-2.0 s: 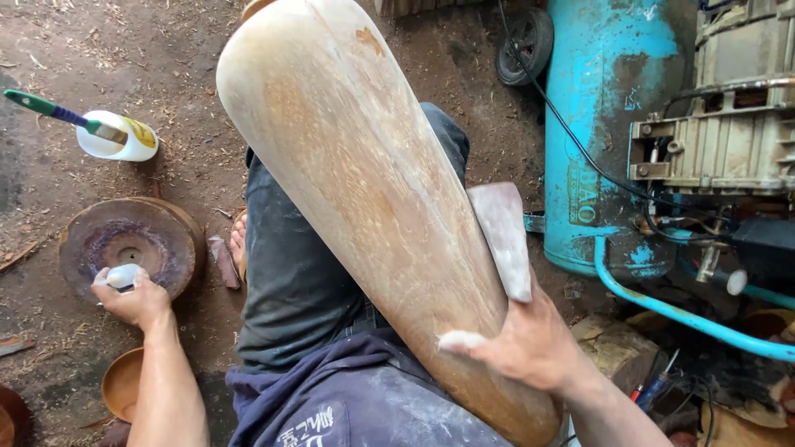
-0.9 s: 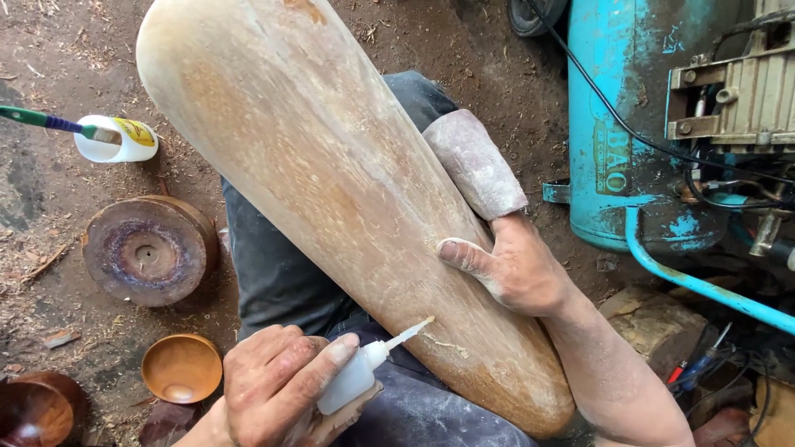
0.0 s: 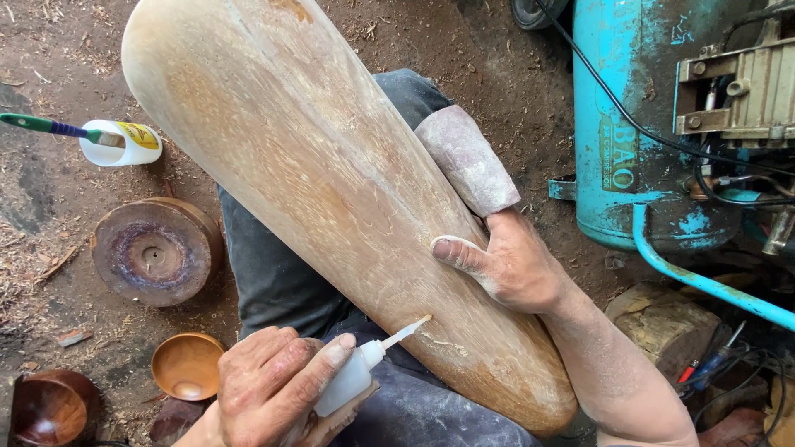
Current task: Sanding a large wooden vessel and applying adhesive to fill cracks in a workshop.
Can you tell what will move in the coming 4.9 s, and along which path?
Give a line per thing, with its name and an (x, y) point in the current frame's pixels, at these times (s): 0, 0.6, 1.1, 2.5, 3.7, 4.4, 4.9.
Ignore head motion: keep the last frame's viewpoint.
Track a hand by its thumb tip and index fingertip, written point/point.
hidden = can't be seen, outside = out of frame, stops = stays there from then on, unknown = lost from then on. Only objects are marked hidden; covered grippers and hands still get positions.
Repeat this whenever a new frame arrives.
large wooden vessel: (342, 209) (341, 208) (345, 204) (362, 208) (361, 202) (356, 223) (349, 216)
small plastic glue bottle: (348, 377) (322, 360) (358, 352) (135, 228) (147, 254) stops
folded sandpaper sheet: (467, 161) (468, 162) (465, 157) (516, 203) (554, 390) (465, 342) (492, 362)
left hand: (366, 378)/(350, 342) (349, 385)/(324, 323) (377, 363)/(349, 325) (148, 225)/(119, 227) outside (168, 55)/outside (150, 52)/outside
right hand: (434, 250)/(440, 165) (444, 232)/(444, 165) (442, 228)/(440, 165) (526, 230)/(513, 213) (528, 418)/(508, 389) (451, 387)/(433, 349) (482, 372)/(460, 350)

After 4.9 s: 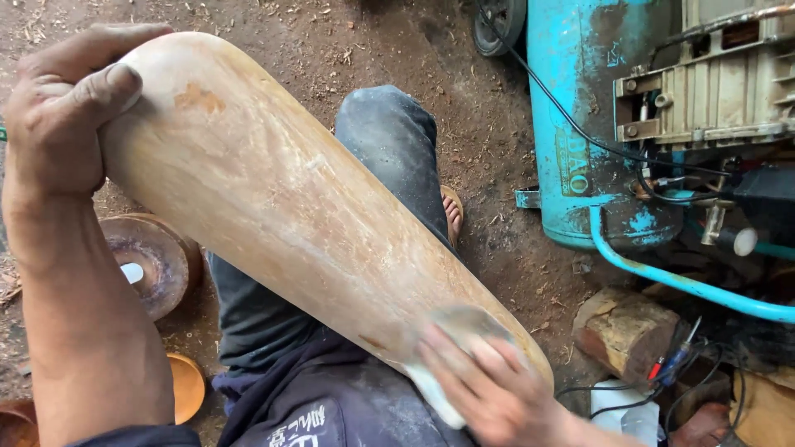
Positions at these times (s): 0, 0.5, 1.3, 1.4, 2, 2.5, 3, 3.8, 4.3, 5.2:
large wooden vessel: (317, 223) (306, 225) (307, 234) (308, 232) (300, 231) (304, 235) (303, 239) (296, 246) (298, 249) (296, 255)
folded sandpaper sheet: (453, 354) (476, 380) (459, 367) (492, 379) (412, 342) (417, 340) (453, 358) (373, 324) (418, 331) (440, 345)
left hand: (138, 85)/(156, 31) (131, 94)/(148, 39) (136, 141)/(130, 60) (137, 139)/(128, 61) (132, 141)/(126, 61) (122, 146)/(125, 61) (125, 147)/(125, 63) (150, 179)/(130, 100) (154, 187)/(133, 106) (149, 191)/(132, 113)
right hand: (445, 365)/(424, 345) (463, 390)/(436, 366) (452, 373)/(416, 353) (487, 385)/(450, 367) (416, 355)/(385, 336) (414, 363)/(388, 334) (447, 364)/(410, 349) (373, 342)/(340, 320) (405, 344)/(374, 325) (426, 352)/(390, 337)

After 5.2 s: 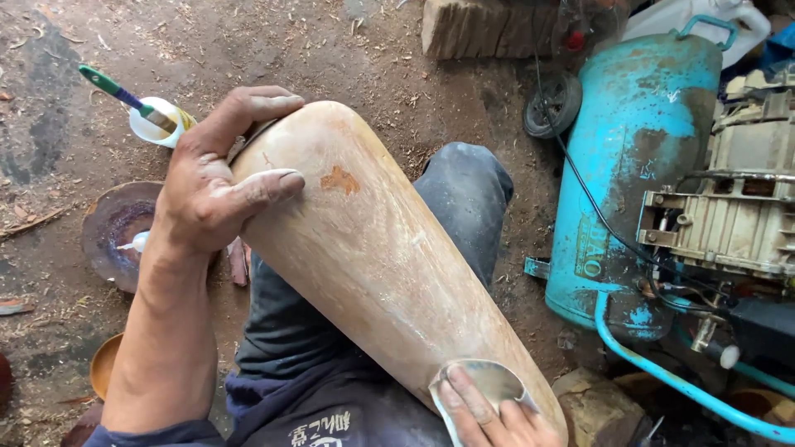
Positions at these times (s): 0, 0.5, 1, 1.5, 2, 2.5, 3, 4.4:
large wooden vessel: (388, 276) (395, 277) (386, 275) (384, 277) (365, 292) (337, 282) (333, 266) (386, 350)
folded sandpaper sheet: (481, 392) (483, 394) (441, 367) (406, 336) (365, 291) (354, 280) (392, 301) (431, 360)
left hand: (301, 186)/(303, 113) (304, 190)/(302, 115) (302, 184)/(302, 115) (288, 183)/(306, 126) (272, 171)/(308, 139) (207, 201)/(298, 155) (159, 238)/(257, 133) (208, 363)/(291, 196)
right hand: (462, 395)/(436, 373) (454, 391)/(442, 375) (412, 374)/(406, 344) (386, 363)/(369, 316) (349, 345)/(319, 279) (344, 318)/(311, 264) (363, 321)/(340, 289) (404, 354)/(386, 349)

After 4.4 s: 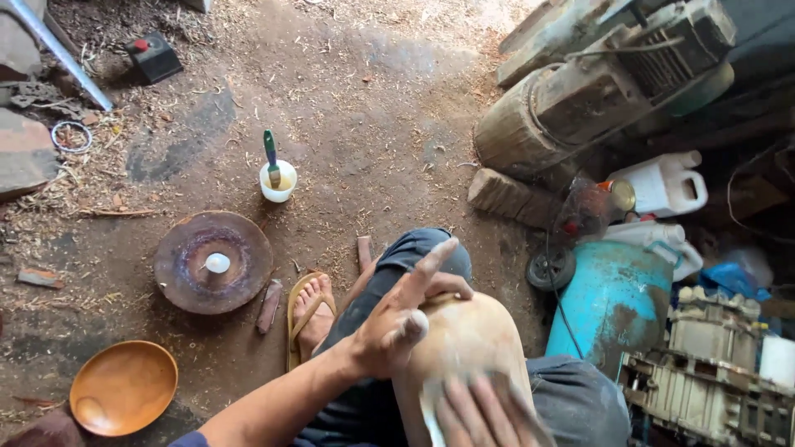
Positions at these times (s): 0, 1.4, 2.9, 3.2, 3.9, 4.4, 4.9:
large wooden vessel: (466, 372) (468, 332) (468, 341) (471, 347) (475, 357) stops
folded sandpaper sheet: (470, 410) (429, 338) (447, 379) (440, 382) (434, 330) (444, 343) (438, 365)
left hand: (412, 313)/(450, 241) (439, 345)/(452, 328) (447, 364)/(459, 359) (450, 372)/(457, 358) (447, 341)/(450, 320) (446, 347)/(455, 326) (445, 366)/(457, 350)
right hand: (443, 401)/(436, 387) (469, 255)/(454, 240) (470, 243)/(461, 224) stops

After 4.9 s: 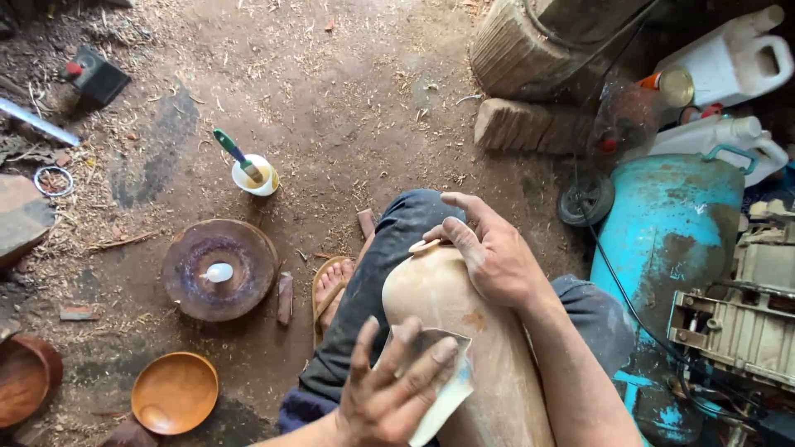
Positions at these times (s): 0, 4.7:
folded sandpaper sheet: (435, 372) (418, 338)
left hand: (443, 372)/(454, 352) (429, 363)/(454, 318)
right hand: (449, 226)/(442, 198) (502, 434)/(500, 425)

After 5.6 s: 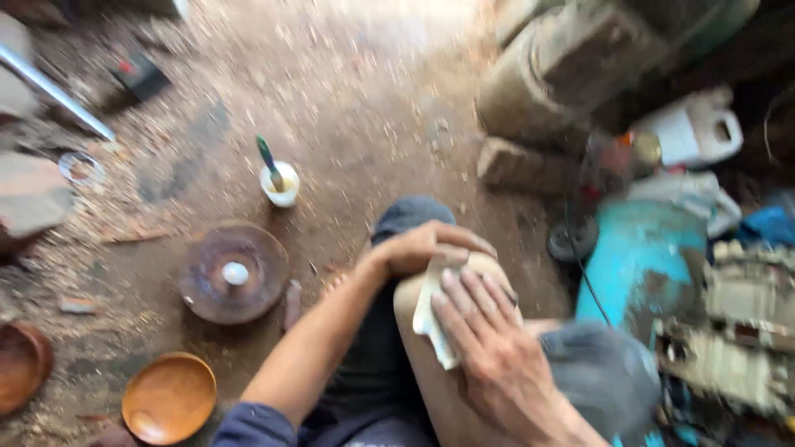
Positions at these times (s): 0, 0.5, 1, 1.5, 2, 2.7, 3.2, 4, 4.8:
large wooden vessel: (462, 354) (432, 303) (440, 302) (442, 296) (438, 283) (432, 274) (432, 284) (441, 288) (429, 283)
folded sandpaper sheet: (453, 304) (454, 305) (454, 306) (454, 308) (438, 285) (429, 292) (425, 229) (456, 366) (454, 323)
left hand: (466, 257)/(485, 254) (379, 327)/(376, 308) (362, 298)/(417, 279) (418, 187)/(438, 180) (414, 184)/(438, 180) (406, 188)/(431, 183) (408, 194)/(434, 186) (400, 185)/(427, 181) (386, 196)/(420, 189)

